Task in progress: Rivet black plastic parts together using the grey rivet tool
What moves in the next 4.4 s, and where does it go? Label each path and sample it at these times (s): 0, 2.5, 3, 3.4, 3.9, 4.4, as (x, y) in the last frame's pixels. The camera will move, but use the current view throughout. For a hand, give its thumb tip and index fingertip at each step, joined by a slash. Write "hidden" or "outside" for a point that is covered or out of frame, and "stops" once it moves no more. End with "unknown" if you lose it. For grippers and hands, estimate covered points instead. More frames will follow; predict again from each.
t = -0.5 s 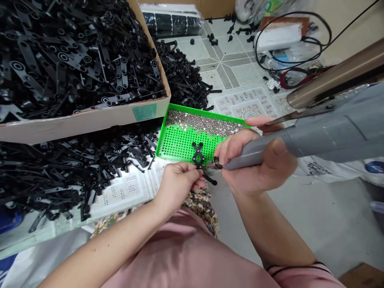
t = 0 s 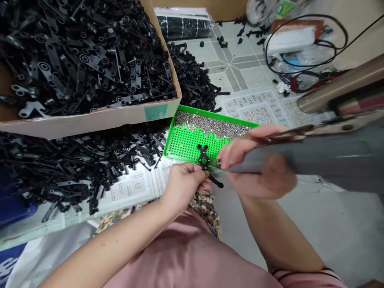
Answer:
grey rivet tool: (318, 158) (238, 135) stops
black plastic linkage assembly: hidden hidden (3, 233) (43, 216) (54, 213) (111, 206)
black plastic link arm: hidden hidden (37, 174) (68, 200) (74, 203) hidden

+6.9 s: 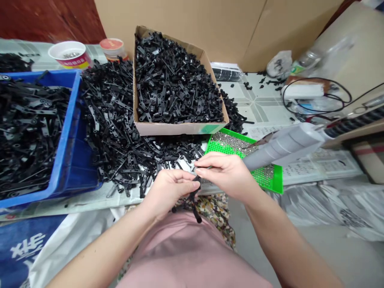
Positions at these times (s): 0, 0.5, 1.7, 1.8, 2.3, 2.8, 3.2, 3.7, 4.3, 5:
grey rivet tool: (285, 146) (285, 146) (359, 142) (361, 142) (356, 151) (341, 151) (340, 152) (373, 139) (358, 136) (361, 147)
black plastic linkage assembly: (194, 194) (204, 186) (242, 182) (242, 182) (241, 183) (241, 184) (241, 184) (243, 178) stops
left hand: (201, 184)/(199, 185) (209, 177)/(205, 181) (246, 177)/(242, 180) (245, 177)/(242, 180) (244, 175)/(241, 183) (245, 176)/(240, 183) (244, 176)/(242, 182) (246, 171)/(241, 179) stops
right hand: (197, 170)/(194, 169) (289, 171)/(281, 153) (321, 148)/(301, 140) (319, 149)/(299, 142) (364, 147)/(313, 140) (334, 158)/(297, 143) (320, 159)/(292, 147) (324, 139)/(318, 135) (306, 139)/(299, 135) (343, 146)/(319, 139)

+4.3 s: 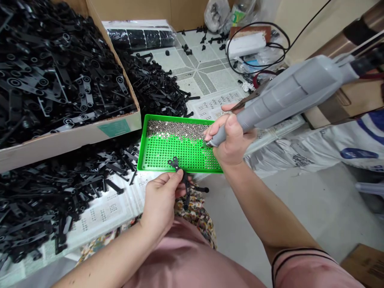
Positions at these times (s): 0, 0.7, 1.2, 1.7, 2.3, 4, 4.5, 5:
grey rivet tool: (282, 98) (283, 123) (264, 139) (259, 146) (254, 154) (263, 151) (295, 104) (300, 109)
left hand: (185, 170)/(184, 179) (184, 170)/(183, 182) (183, 169)/(184, 180) (183, 170)/(185, 182) (181, 171)/(187, 182) (181, 170)/(183, 183) (183, 179)/(186, 181) (183, 177)/(185, 184)
right hand: (232, 115)/(226, 110) (261, 124)/(239, 115) (243, 146)/(223, 131) (234, 154)/(215, 133) (241, 160)/(223, 138) (237, 165)/(212, 135) (241, 121)/(236, 114) (247, 122)/(240, 114)

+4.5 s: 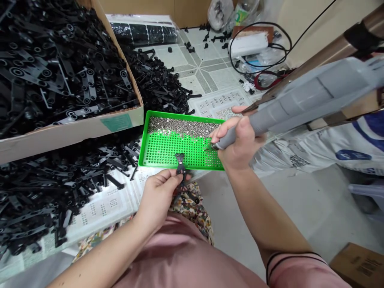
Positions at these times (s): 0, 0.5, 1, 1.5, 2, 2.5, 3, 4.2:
grey rivet tool: (297, 102) (301, 107) (257, 128) (245, 140) (251, 149) (285, 90) (283, 98) (260, 131)
black plastic linkage assembly: (181, 170) (183, 174) (183, 175) (182, 176) (181, 181) (183, 168) stops
left hand: (184, 175)/(187, 177) (184, 173)/(186, 181) (184, 172)/(184, 184) (183, 173)/(183, 184) (182, 171)/(180, 187) (187, 178)/(184, 178) (187, 176)/(183, 176) (185, 173)/(184, 180)
right hand: (244, 118)/(238, 112) (250, 120)/(243, 112) (234, 133)/(216, 124) (219, 145)/(206, 131) (195, 173)/(187, 143) (239, 109)/(232, 105) (240, 114)/(234, 108) (245, 128)/(227, 122)

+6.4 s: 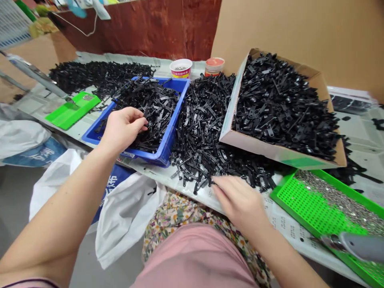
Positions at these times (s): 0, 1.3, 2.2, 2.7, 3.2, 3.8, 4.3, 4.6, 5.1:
black plastic linkage assembly: hidden (227, 193) (238, 195) (244, 188) (254, 186) (261, 193) (268, 213) (303, 230) (340, 254)
black plastic link arm: hidden (242, 183) (250, 191) (251, 178) hidden hidden hidden hidden hidden
left hand: (146, 121)/(147, 119) (230, 196)/(225, 201) (244, 196)/(241, 199) (250, 185)/(246, 183) (261, 183)/(252, 177) (270, 197)/(260, 187) (281, 209)/(274, 212) (314, 226)/(309, 233) (349, 247)/(346, 253)

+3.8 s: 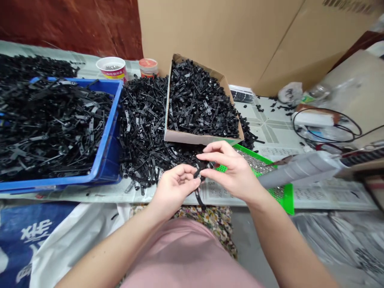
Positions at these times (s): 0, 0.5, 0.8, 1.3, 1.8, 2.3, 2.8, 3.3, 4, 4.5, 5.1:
grey rivet tool: (297, 170) (297, 170) (344, 172) (382, 166) (347, 154) (371, 164) (354, 172) (351, 174) (346, 178) (343, 170) (341, 168)
black plastic linkage assembly: (197, 179) (208, 192) (232, 192) (252, 198) stops
left hand: (203, 180)/(198, 174) (215, 184)/(212, 189) (237, 187)/(236, 193) (255, 190)/(254, 195) (256, 188)/(256, 195) (254, 187)/(252, 195) stops
right hand: (204, 169)/(198, 157) (236, 220)/(233, 199) (281, 181)/(283, 167) (347, 167)/(324, 156) (321, 155)/(305, 149) (341, 160)/(316, 153) (354, 171)/(313, 160) (353, 173)/(313, 161) (333, 178)/(302, 164) (344, 169)/(306, 158) (330, 169)/(297, 159)

